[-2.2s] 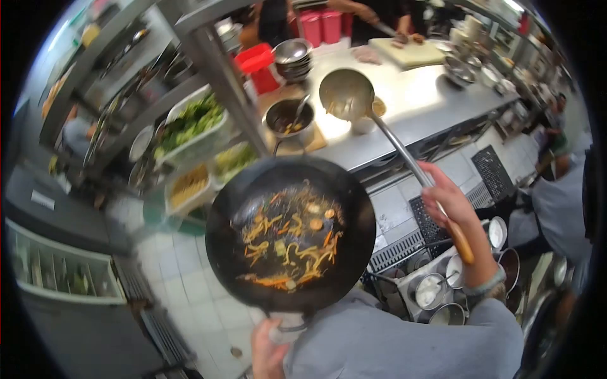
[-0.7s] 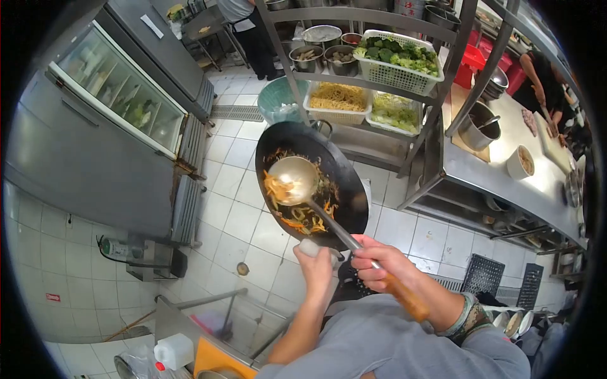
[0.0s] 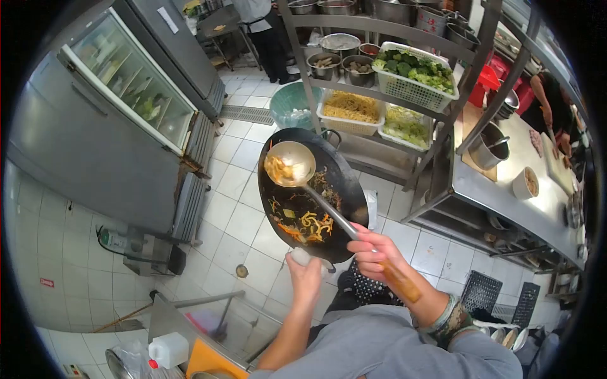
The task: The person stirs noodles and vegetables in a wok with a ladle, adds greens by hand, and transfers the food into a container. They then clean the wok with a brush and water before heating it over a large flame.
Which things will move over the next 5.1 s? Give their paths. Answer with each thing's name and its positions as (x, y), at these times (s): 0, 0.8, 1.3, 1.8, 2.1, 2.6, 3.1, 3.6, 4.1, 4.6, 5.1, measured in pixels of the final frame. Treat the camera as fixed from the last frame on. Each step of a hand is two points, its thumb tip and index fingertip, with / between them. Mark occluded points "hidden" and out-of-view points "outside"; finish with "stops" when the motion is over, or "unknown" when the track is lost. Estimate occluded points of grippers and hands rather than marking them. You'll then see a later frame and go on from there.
black wok: (315, 196) (301, 199) (292, 193) (299, 209) (304, 203) (328, 210) (423, 224) (490, 245) (506, 259) stops
metal ladle with wooden handle: (330, 210) (320, 241) (369, 236) (328, 252) (377, 225) (356, 242) (504, 244) (544, 217) (545, 214) (544, 210) (541, 208)
white folded cloth: (305, 258) (292, 261) (286, 270) (277, 268) (287, 273) (311, 260) (396, 299) (482, 278) (506, 283) (499, 259) (486, 232)
left hand: (317, 257)/(303, 248) (300, 260)/(288, 250) (297, 271)/(285, 258) (288, 266)/(280, 255) (300, 273)/(291, 260) (319, 260)/(308, 248) (388, 305)/(391, 294) (476, 285)/(475, 272) (501, 290)/(499, 273) (496, 269)/(493, 257) (485, 243)/(484, 236)
right hand: (360, 237)/(347, 226) (372, 275)/(354, 262) (389, 271)/(385, 253) (367, 290)/(353, 277) (395, 265)/(392, 248) (389, 280)/(376, 263) (504, 294)/(504, 274) (535, 242)/(541, 230) (535, 246)/(542, 231) (530, 244)/(542, 230) (525, 236)/(539, 225)

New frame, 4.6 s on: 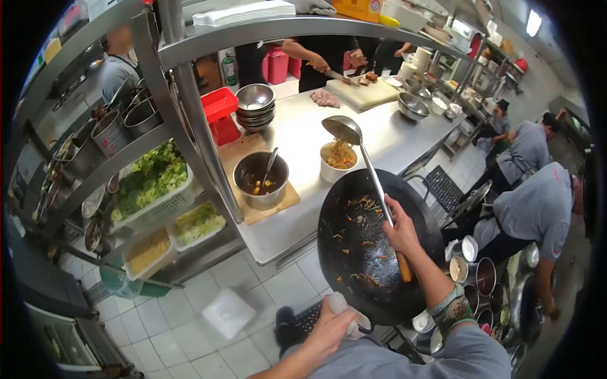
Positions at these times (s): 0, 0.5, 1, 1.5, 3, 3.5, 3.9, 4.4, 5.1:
black wok: (377, 246) (369, 246) (392, 233) outside outside stops
metal ladle with wooden handle: (373, 178) (367, 184) (462, 224) outside hidden hidden hidden hidden hidden
white folded cloth: (347, 313) (316, 307) (331, 307) outside outside stops
left hand: (357, 314)/(347, 298) (321, 306)/(318, 291) (340, 317)/(344, 294) outside outside outside outside outside outside
right hand: (386, 224)/(388, 196) (370, 230)/(379, 202) (456, 285)/(447, 255) outside outside unknown

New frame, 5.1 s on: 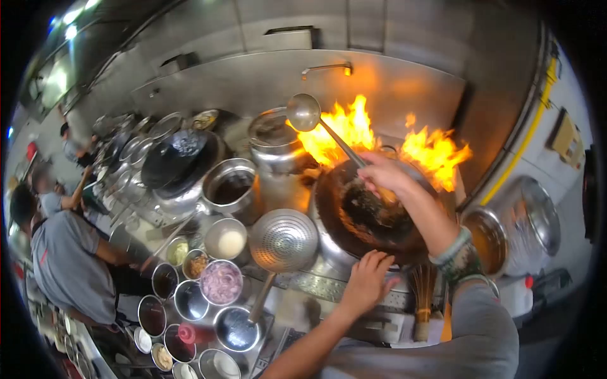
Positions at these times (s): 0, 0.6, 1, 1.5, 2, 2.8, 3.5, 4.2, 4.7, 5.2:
metal ladle with wooden handle: (338, 142) (304, 131) (390, 186) (367, 160) (297, 141) (387, 216) (375, 220) (359, 226) (348, 204) (343, 212)
bamboo wok brush: (423, 301) (423, 301) (423, 301) (423, 301) hidden hidden hidden (408, 201) (433, 196) (441, 197)
left hand: (393, 279)/(389, 261) (294, 346)/(284, 334) (327, 344)/(322, 328) (320, 344)/(314, 328) (293, 350)/(286, 338) (362, 249)/(378, 253) unknown
right hand: (360, 175)/(354, 163) (321, 125)/(324, 126) (411, 190)/(412, 195) (392, 205)/(387, 178) (304, 147)/(304, 147) (422, 209)/(408, 204) unknown

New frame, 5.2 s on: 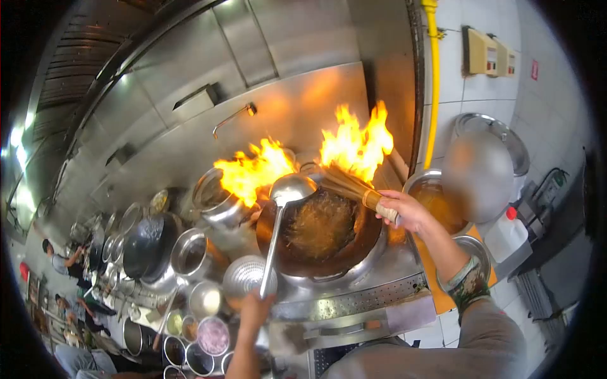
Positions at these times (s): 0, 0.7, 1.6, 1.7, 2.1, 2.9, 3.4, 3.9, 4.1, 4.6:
metal ladle with wooden handle: (272, 246) (419, 210) (434, 194) stops
bamboo wok brush: (360, 191) (460, 165) (313, 244) (317, 237) (317, 220) (302, 216) (328, 256) (338, 217) (341, 230) (318, 215)
left hand: (275, 294)/(269, 291) (435, 243)/(429, 244) (337, 306)/(327, 291) (334, 304)/(324, 289) (339, 305)/(333, 291) (319, 308)/(311, 297) (298, 336)/(291, 329) (292, 336)/(276, 331) (297, 335)/(280, 328) (300, 334)/(286, 329)
right hand: (379, 205)/(374, 197) (481, 212)/(478, 183) (335, 229)/(336, 223) (338, 224)/(339, 219) (349, 218)/(350, 214) (334, 218)/(322, 214) (353, 252)/(344, 243) (370, 225)/(370, 221) (370, 225)/(370, 221) (350, 209)/(349, 205)

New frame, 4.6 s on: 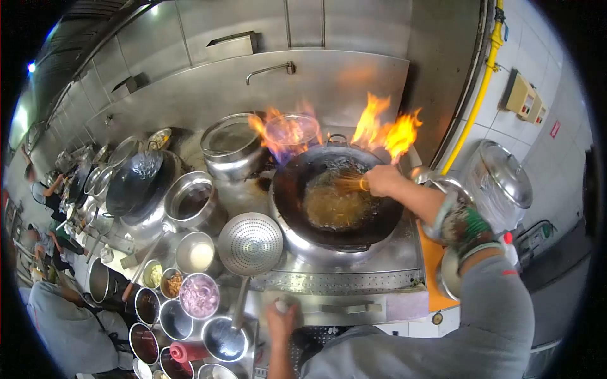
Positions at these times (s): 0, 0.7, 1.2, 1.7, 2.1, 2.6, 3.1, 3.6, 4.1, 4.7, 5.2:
white folded cloth: (282, 305) (278, 308) (274, 308) (272, 307) (269, 309) (277, 315) (311, 259) (329, 255) (338, 255) stops
bamboo wok brush: (354, 184) (368, 189) (345, 164) (319, 194) (339, 211) (327, 221) (314, 185) (334, 182) (394, 181) (377, 140) (384, 179)
left hand: (296, 307)/(280, 300) (296, 307)/(280, 301) (294, 307)/(282, 302) (295, 307)/(285, 302) (295, 317)/(287, 316) (283, 318)/(294, 305) (320, 239)/(324, 241) (341, 241)/(345, 244) (342, 241)/(345, 243) (343, 243)/(347, 243) (338, 239)/(345, 241)
right hand: (380, 188)/(378, 184) (395, 188)/(389, 183) (363, 187)/(361, 174) (347, 200)/(339, 188) (363, 213)/(352, 201) (358, 228)/(348, 216) (333, 200)/(331, 192) (350, 188)/(351, 185) (411, 190)/(407, 189) (381, 149)/(386, 144) (392, 195)/(389, 192)

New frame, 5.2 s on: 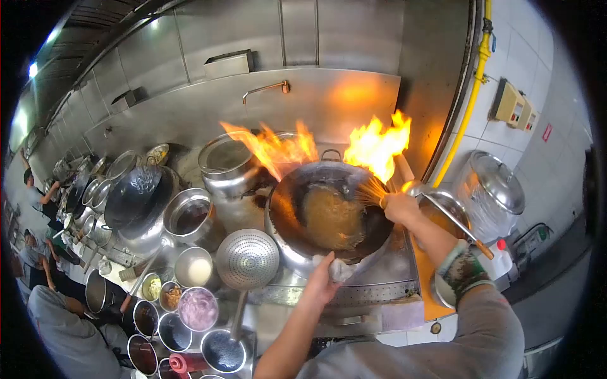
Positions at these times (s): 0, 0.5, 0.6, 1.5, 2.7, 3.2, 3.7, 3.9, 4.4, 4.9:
black wok: (331, 210) (326, 220) (321, 215) (222, 140) (261, 159) (289, 181) (320, 204) (332, 213) stops
metal ladle with wooden handle: (449, 216) (449, 216) (449, 216) (449, 216) (449, 216) (437, 200) (422, 183) (416, 176) (259, 152) (256, 153)
white folded cloth: (336, 268) (310, 280) (303, 273) (218, 163) (250, 188) (284, 221) (321, 255) (336, 269) (276, 320) (277, 322)
bamboo wok brush: (376, 194) (419, 180) (425, 182) (404, 273) (399, 278) (400, 281) stops
left hand: (333, 253)/(339, 255) (308, 267)/(315, 266) (300, 258)/(305, 257) (220, 150)/(219, 153) (246, 172)/(252, 170) unknown
right hand: (384, 210)/(381, 207) (438, 205)/(437, 189) (451, 217)/(450, 197) (411, 301)/(416, 290) (401, 306)/(408, 290) unknown

